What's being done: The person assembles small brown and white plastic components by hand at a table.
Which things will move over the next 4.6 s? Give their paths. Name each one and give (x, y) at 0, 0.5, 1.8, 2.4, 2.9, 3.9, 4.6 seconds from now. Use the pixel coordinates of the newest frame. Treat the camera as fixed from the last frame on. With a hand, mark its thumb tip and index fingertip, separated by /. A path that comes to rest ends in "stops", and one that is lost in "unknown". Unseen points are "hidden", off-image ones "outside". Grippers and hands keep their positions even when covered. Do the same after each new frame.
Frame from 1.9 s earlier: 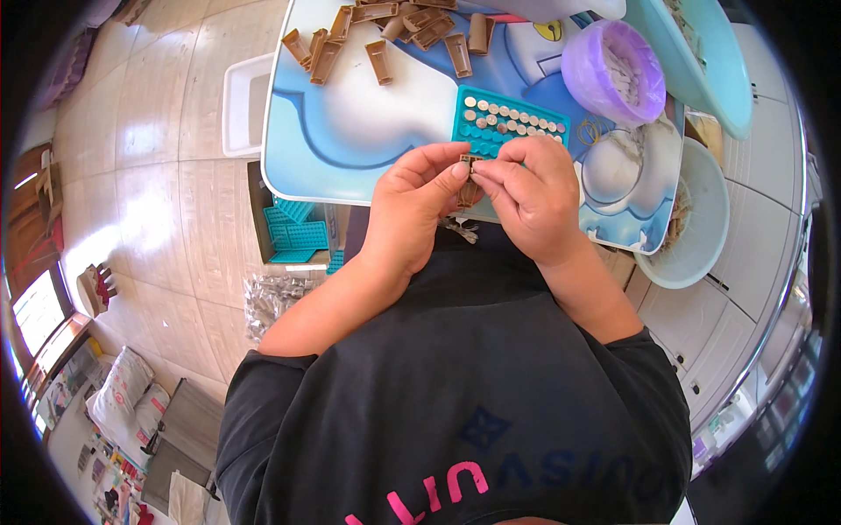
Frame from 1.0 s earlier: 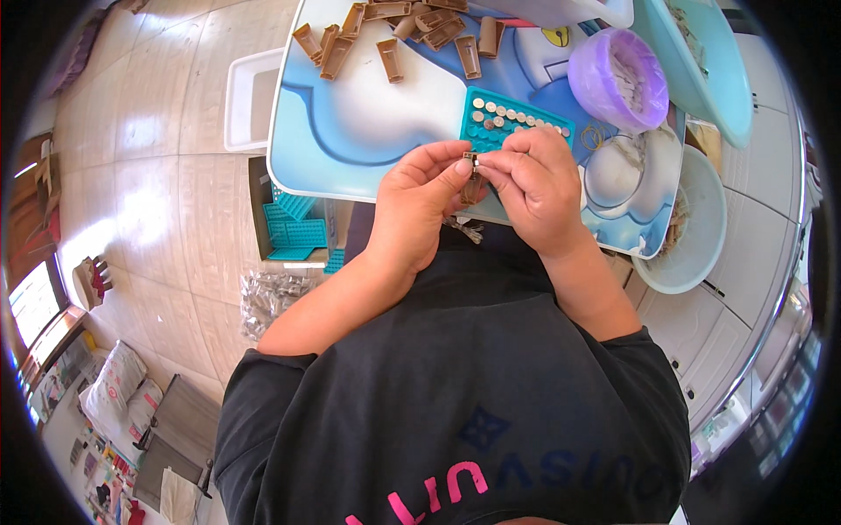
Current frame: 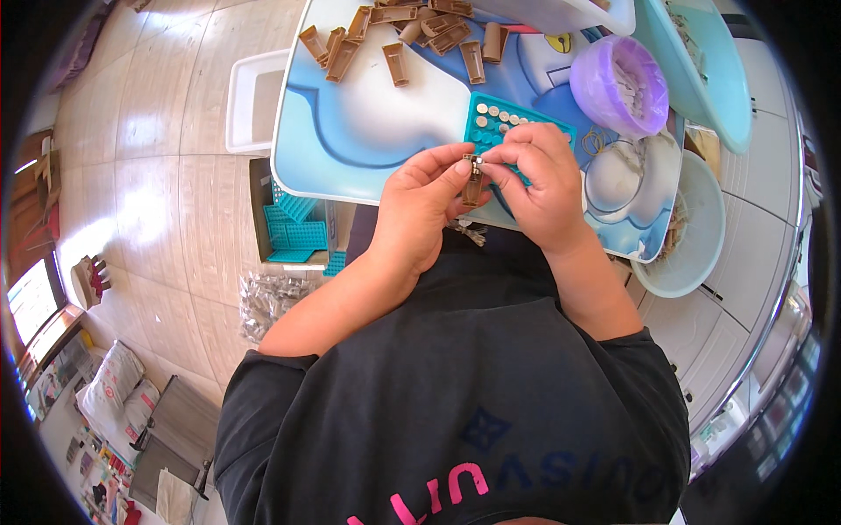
brown plastic casing half: (472, 181) (464, 183) (497, 191) (504, 191) (505, 194) (517, 210) (510, 212)
brown plastic casing cover: hidden hidden (573, 192) (575, 187) (596, 183) (605, 182) (516, 212)
bundled wire with small circuit board: (469, 232) (460, 235) (492, 246) (499, 245) (499, 249) (500, 260) (501, 262)
left hand: (465, 159)/(470, 151) (461, 159)/(465, 152) (494, 163)/(506, 157) (506, 163)/(513, 158) (506, 166)/(513, 160) (524, 181)/(529, 176) (498, 169)/(525, 176)
right hand: (492, 168)/(500, 159) (482, 173)/(484, 167) (580, 202)/(588, 189) (577, 199)/(585, 191) (600, 191)/(609, 178) (594, 203)/(610, 166) (517, 239)/(534, 184)

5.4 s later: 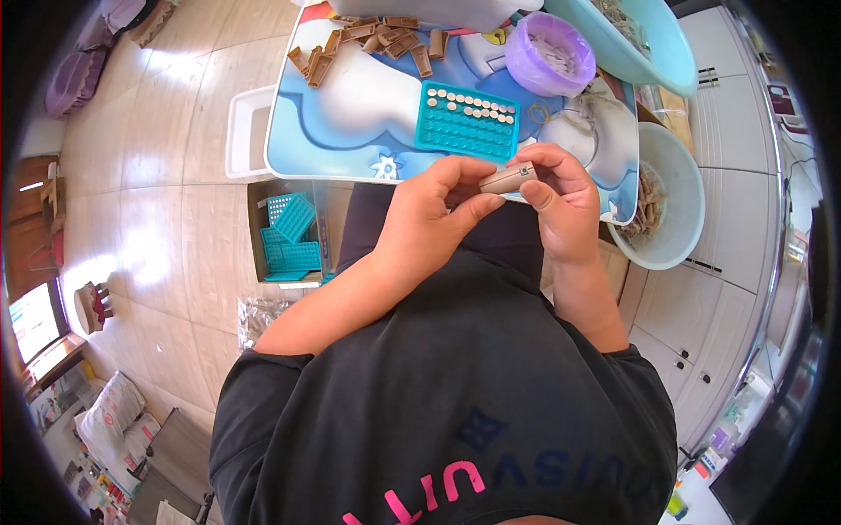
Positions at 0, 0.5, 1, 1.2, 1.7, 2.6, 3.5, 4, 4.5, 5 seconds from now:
brown plastic casing half: (509, 182) (491, 178) (468, 157) (460, 155) (466, 150) (476, 151) (483, 152) (487, 151) (484, 145) (563, 143)
brown plastic casing cover: (507, 177) (493, 172) (471, 155) (462, 153) (468, 148) (477, 150) (484, 151) (488, 150) (486, 145) (563, 141)
bundled wire with small circuit board: hidden hidden (452, 205) (450, 198) (460, 197) (479, 195) (481, 194) (482, 191) (485, 207) (545, 205)
left hand: (494, 200)/(487, 168) (491, 178)/(494, 165) (466, 139)/(479, 128) (453, 130)/(467, 125) (464, 127)/(475, 128) (466, 123)/(487, 130) (474, 124)/(496, 130) (481, 123)/(501, 126) (477, 122)/(490, 132) (436, 88)/(435, 77)
right hand: (525, 186)/(522, 158) (505, 171)/(501, 158) (560, 56)/(558, 51) (552, 62)/(545, 53) (554, 60)/(549, 56) (505, 137)/(512, 132) (506, 137)/(512, 132) (507, 133)/(511, 130) (498, 135)/(507, 134) (559, 156)/(568, 169)

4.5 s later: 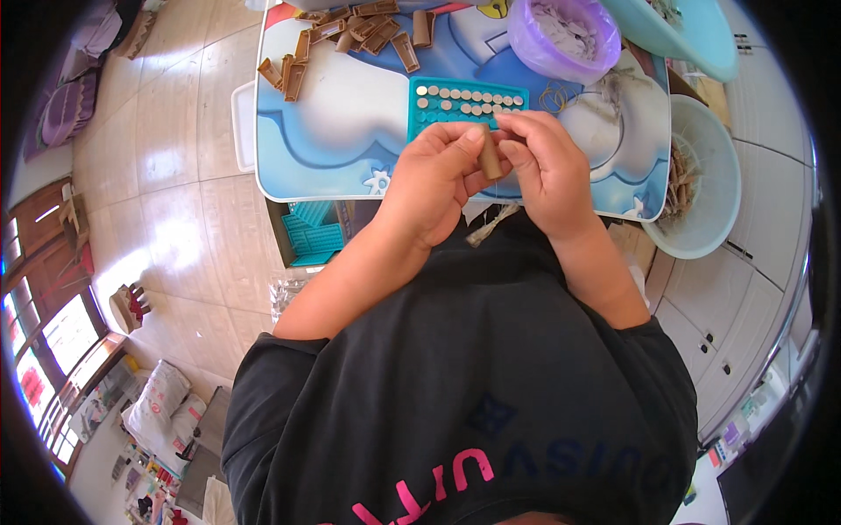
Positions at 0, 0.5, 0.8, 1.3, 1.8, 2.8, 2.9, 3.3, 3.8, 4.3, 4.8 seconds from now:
brown plastic casing half: (488, 154) (582, 144) (723, 180) hidden hidden hidden hidden hidden hidden hidden hidden
brown plastic casing cover: (489, 154) (582, 141) (724, 178) hidden hidden hidden hidden hidden hidden hidden hidden
bundled wire with small circuit board: (489, 226) (559, 217) hidden hidden hidden hidden hidden hidden hidden hidden hidden
brown plastic casing half: hidden hidden hidden hidden (411, 106) (491, 196) (487, 200) (480, 216) (474, 218) (486, 231) (467, 181)
bundled wire with small circuit board: hidden hidden hidden hidden (605, 111) (566, 155) (549, 164) (536, 214) (529, 223) (528, 219) (524, 261)
left hand: (477, 127)/(494, 136) (424, 92)/(424, 75) (311, 58)/(286, 50) (366, 37)/(363, 25) (384, 103)/(396, 90) (530, 142)/(550, 158) (528, 143)/(539, 160) (525, 167)/(524, 192) (519, 171)/(524, 186) (530, 168)/(526, 172) (462, 133)/(474, 107)
right hand: (503, 141)/(514, 139) (577, 161)/(588, 173) (719, 189)/(704, 186) (693, 160)/(694, 155) (613, 127)/(618, 113) (582, 198)/(585, 179) (577, 201)/(578, 190) (560, 189)/(561, 178) (546, 167)/(553, 163) (544, 166)/(553, 164) (515, 210)/(522, 209)

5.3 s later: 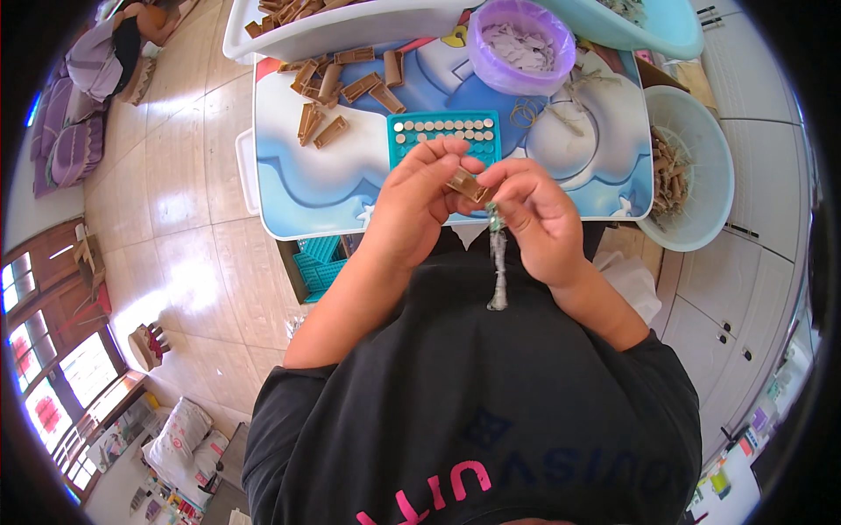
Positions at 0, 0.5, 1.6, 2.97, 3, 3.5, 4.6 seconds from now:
brown plastic casing half: (467, 185) (457, 179) (468, 191) (440, 167) (440, 167) (447, 192) (379, 184)
bundled wire with small circuit board: (498, 256) (478, 246) (481, 242) (478, 242) (478, 242) (452, 241) (395, 233)
silver button cell battery: (422, 136) (422, 136) (422, 136) (422, 136) (422, 136) (422, 136) (366, 171)
left hand: (447, 155)/(460, 144) (441, 153)/(456, 142) (465, 181)/(474, 158) (429, 156)/(437, 143) (429, 157)/(436, 143) (434, 176)/(445, 163) (363, 173)/(378, 159)
right hand: (492, 211)/(495, 207) (484, 201)/(487, 200) (486, 175)/(492, 168) (462, 202)/(463, 189) (462, 202)/(462, 189) (458, 204)/(457, 190) (386, 171)/(385, 164)

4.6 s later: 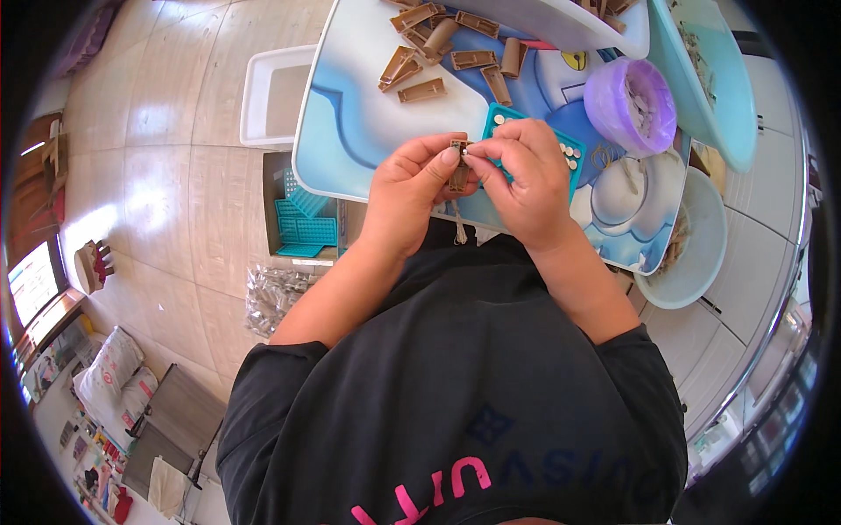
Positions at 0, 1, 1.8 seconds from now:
right hand: (477, 157)/(484, 151) (500, 143)/(510, 133) (514, 121)/(516, 108)

